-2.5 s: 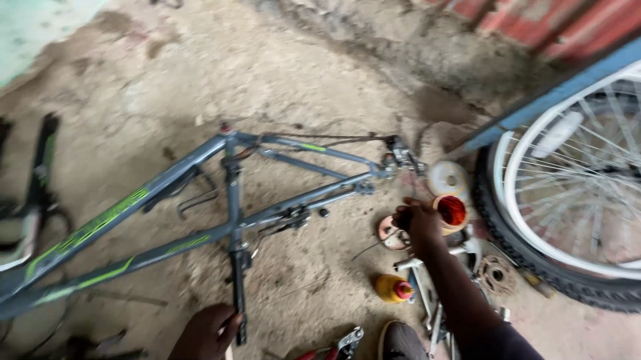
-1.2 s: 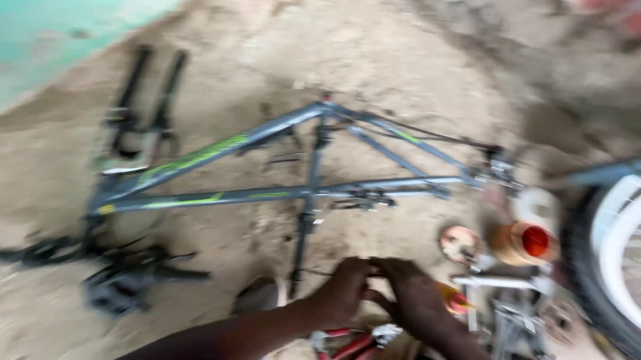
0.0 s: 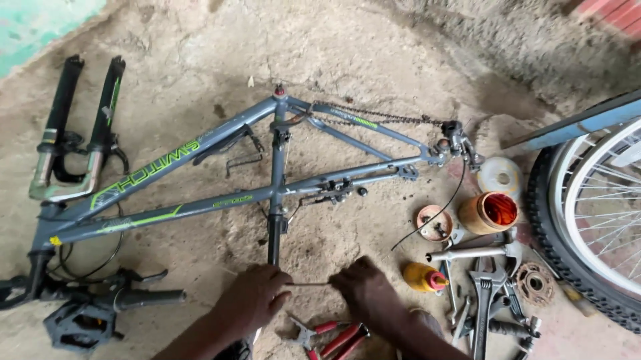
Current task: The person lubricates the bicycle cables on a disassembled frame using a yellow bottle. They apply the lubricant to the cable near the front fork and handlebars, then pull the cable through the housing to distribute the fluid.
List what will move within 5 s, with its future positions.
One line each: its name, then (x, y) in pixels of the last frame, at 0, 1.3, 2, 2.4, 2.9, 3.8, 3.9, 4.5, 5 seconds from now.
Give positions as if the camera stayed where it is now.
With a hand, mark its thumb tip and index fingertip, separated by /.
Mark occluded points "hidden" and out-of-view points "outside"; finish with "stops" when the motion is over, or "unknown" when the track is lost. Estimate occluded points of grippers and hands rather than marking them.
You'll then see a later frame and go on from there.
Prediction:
yellow lubricant bottle with red cap: (424, 277) (413, 274) (393, 283) (360, 289) (349, 292) (244, 264) (240, 265) (239, 267) (269, 257)
thin bicycle cable with black housing: (306, 284) (274, 288) (298, 265) (304, 258) (257, 268) (230, 274) (230, 274) (234, 272) (236, 274)
grey and green bicycle frame with fork and handlebars: (245, 172) (234, 176) (244, 156) (236, 154) (203, 166) stops
left hand: (286, 299)/(288, 287) (279, 290)/(262, 275) (302, 270)/(286, 264) (303, 264)/(293, 254) (253, 280)/(256, 280) (220, 284)/(232, 275) stops
right hand: (340, 289)/(333, 283) (407, 283)/(429, 270) (388, 289)/(407, 270) (363, 295)/(384, 268) (361, 302)/(386, 280) (274, 265)/(313, 227) (270, 266)/(310, 227) (267, 268)/(307, 230) (294, 258)/(334, 224)

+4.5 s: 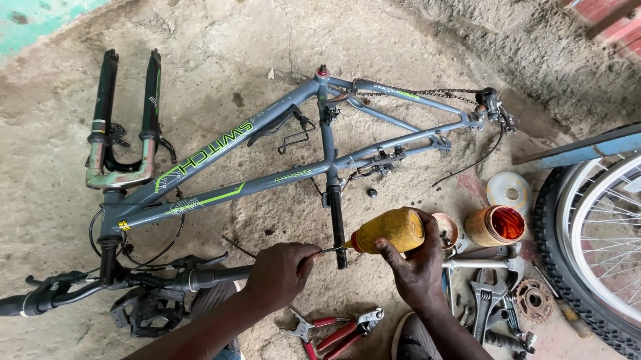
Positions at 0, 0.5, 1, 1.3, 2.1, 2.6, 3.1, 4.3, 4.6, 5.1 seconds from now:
yellow lubricant bottle with red cap: (390, 232) (410, 227) (448, 213) (456, 207) (400, 240) (428, 225) (478, 203) (472, 200) (491, 201) (491, 201)
thin bicycle cable with black housing: (322, 251) (322, 253) (320, 255) (321, 255) (320, 255) (321, 256) (321, 257) (321, 257) (331, 255) (350, 253)
left hand: (307, 261)/(317, 253) (307, 263)/(317, 254) (305, 268)/(315, 256) (305, 268)/(316, 258) (305, 268)/(315, 258) (305, 269)/(315, 258) (305, 269)/(317, 261) (306, 268)/(314, 260) (321, 265)/(323, 264) (357, 260)/(342, 224)
right hand: (375, 244)/(405, 214) (397, 237)/(429, 212) (429, 220)/(469, 205) (438, 212)/(474, 199) (381, 249)/(408, 224) (410, 235)/(443, 217) (466, 204)/(499, 202) (451, 209)/(481, 202) (449, 238)/(460, 239) (347, 269)/(333, 260)

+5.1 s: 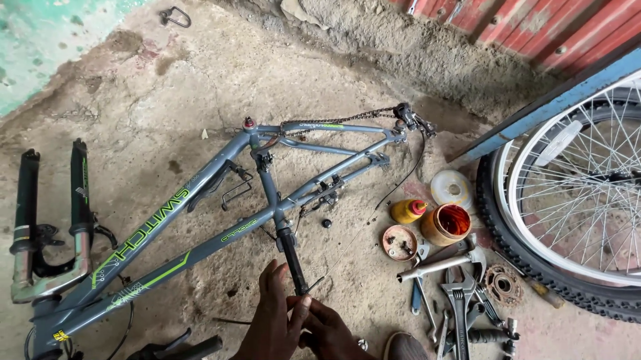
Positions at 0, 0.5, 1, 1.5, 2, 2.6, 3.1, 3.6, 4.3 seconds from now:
thin bicycle cable with black housing: (301, 294) (294, 306) (327, 272) (332, 262) (314, 276) (291, 294) (288, 279) (280, 201) (300, 199)
left hand: (305, 300)/(286, 268) (280, 319)/(267, 294) (274, 327)/(260, 307) unknown
right hand: (303, 311)/(290, 305) (304, 292)/(297, 300) (349, 245)/(338, 248) (357, 228)/(348, 230) (337, 242)/(325, 247) (305, 272)/(298, 283) (391, 199)/(392, 197) (411, 160)/(413, 169) (391, 151)/(398, 161)

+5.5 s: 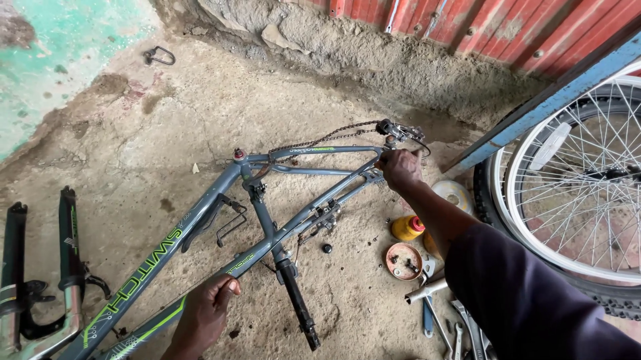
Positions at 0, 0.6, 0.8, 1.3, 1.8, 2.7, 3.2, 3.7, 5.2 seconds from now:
thin bicycle cable with black housing: (295, 228) (280, 232) (275, 238) (248, 265) (266, 240) (247, 251) (192, 310) (210, 286) (229, 281)
left hand: (232, 289)/(238, 295) (228, 283)/(236, 292) (225, 284)/(232, 293) (223, 291)/(227, 287) (217, 292)/(221, 288) (198, 294)/(200, 285) (189, 335)/(179, 310) (183, 320)/(187, 319) (206, 315)/(208, 314)
right hand: (382, 150)/(380, 169) (350, 217)/(354, 214) (335, 236)/(336, 231) (230, 285)/(232, 279) (313, 200)/(314, 199) (275, 232)/(290, 231) (200, 306)/(201, 309) (227, 261)/(225, 267) (250, 261)/(250, 263)

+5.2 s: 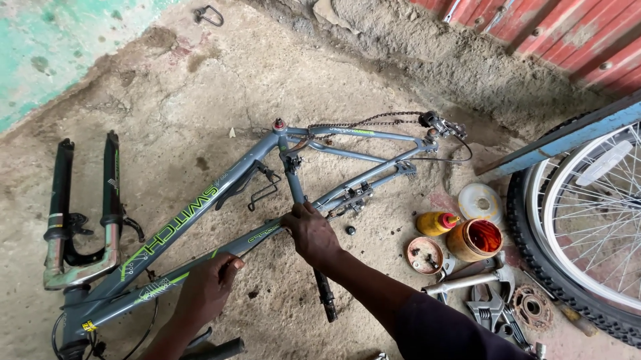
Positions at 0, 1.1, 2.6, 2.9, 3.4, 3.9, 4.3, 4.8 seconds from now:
thin bicycle cable with black housing: (262, 240) (274, 235) (249, 241) (249, 241) (252, 237) stops
left hand: (238, 267)/(240, 267) (172, 280)/(175, 259) (101, 303)/(96, 296) (103, 305)/(101, 297) (106, 300)/(108, 297) (113, 295)/(121, 289) (118, 290)/(121, 290) (115, 288)/(117, 291)
right hand: (284, 225)/(283, 227) (311, 219)/(310, 201) (292, 318)/(303, 312) stops

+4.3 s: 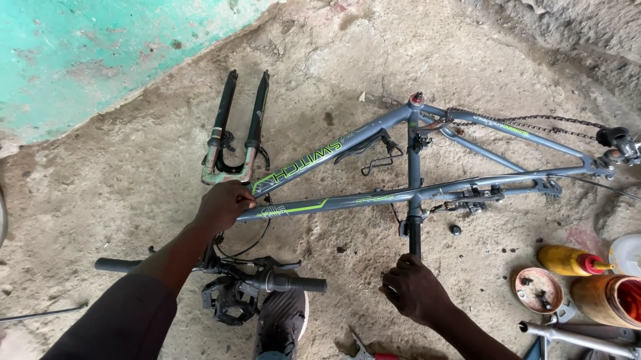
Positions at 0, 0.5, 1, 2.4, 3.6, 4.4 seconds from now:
thin bicycle cable with black housing: (367, 199) (364, 198) (364, 200) (395, 196) (388, 192) (385, 199)
right hand: (380, 289)/(390, 289) (380, 290)/(389, 289) (380, 290)/(391, 291) (453, 192)/(455, 191) (587, 181)/(575, 195) (580, 182)/(580, 202)

